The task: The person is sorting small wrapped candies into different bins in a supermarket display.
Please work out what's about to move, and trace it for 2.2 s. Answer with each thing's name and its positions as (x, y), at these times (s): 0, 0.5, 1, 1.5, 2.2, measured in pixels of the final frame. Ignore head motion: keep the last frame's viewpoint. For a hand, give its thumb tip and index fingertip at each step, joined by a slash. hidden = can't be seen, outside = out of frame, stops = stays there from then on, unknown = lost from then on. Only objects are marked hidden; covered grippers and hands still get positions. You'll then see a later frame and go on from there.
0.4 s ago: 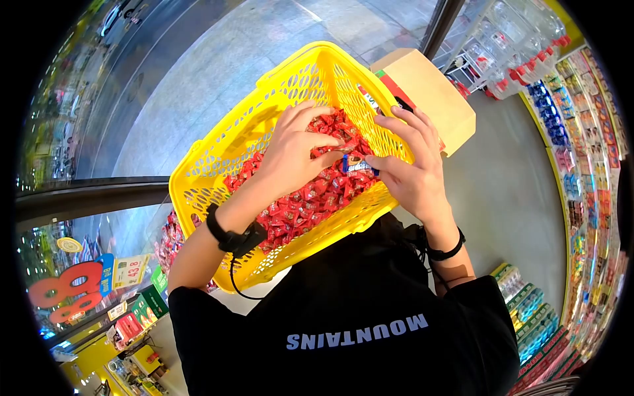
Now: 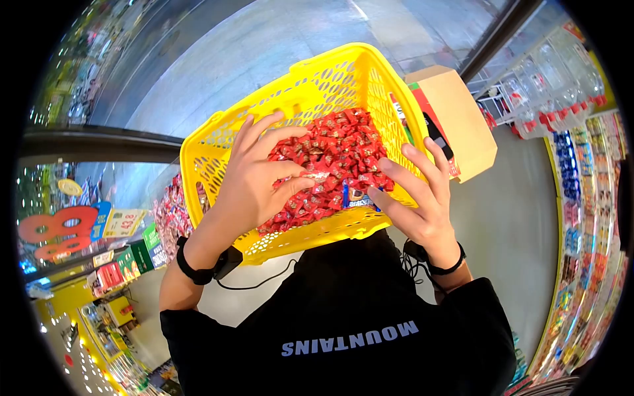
red and white wrapped candy: (315, 176) (194, 227) hidden hidden hidden
blue and white wrapped candy: (359, 196) (228, 256) (177, 259) hidden hidden
left hand: (306, 185)/(296, 176) (191, 234)/(185, 232) (182, 248)/(177, 247) (166, 243)/(161, 236) (209, 238)/(206, 227)
right hand: (377, 197)/(380, 194) (246, 254)/(232, 251) (184, 264)/(184, 262) (189, 261)/(188, 257) (300, 225)/(287, 218)

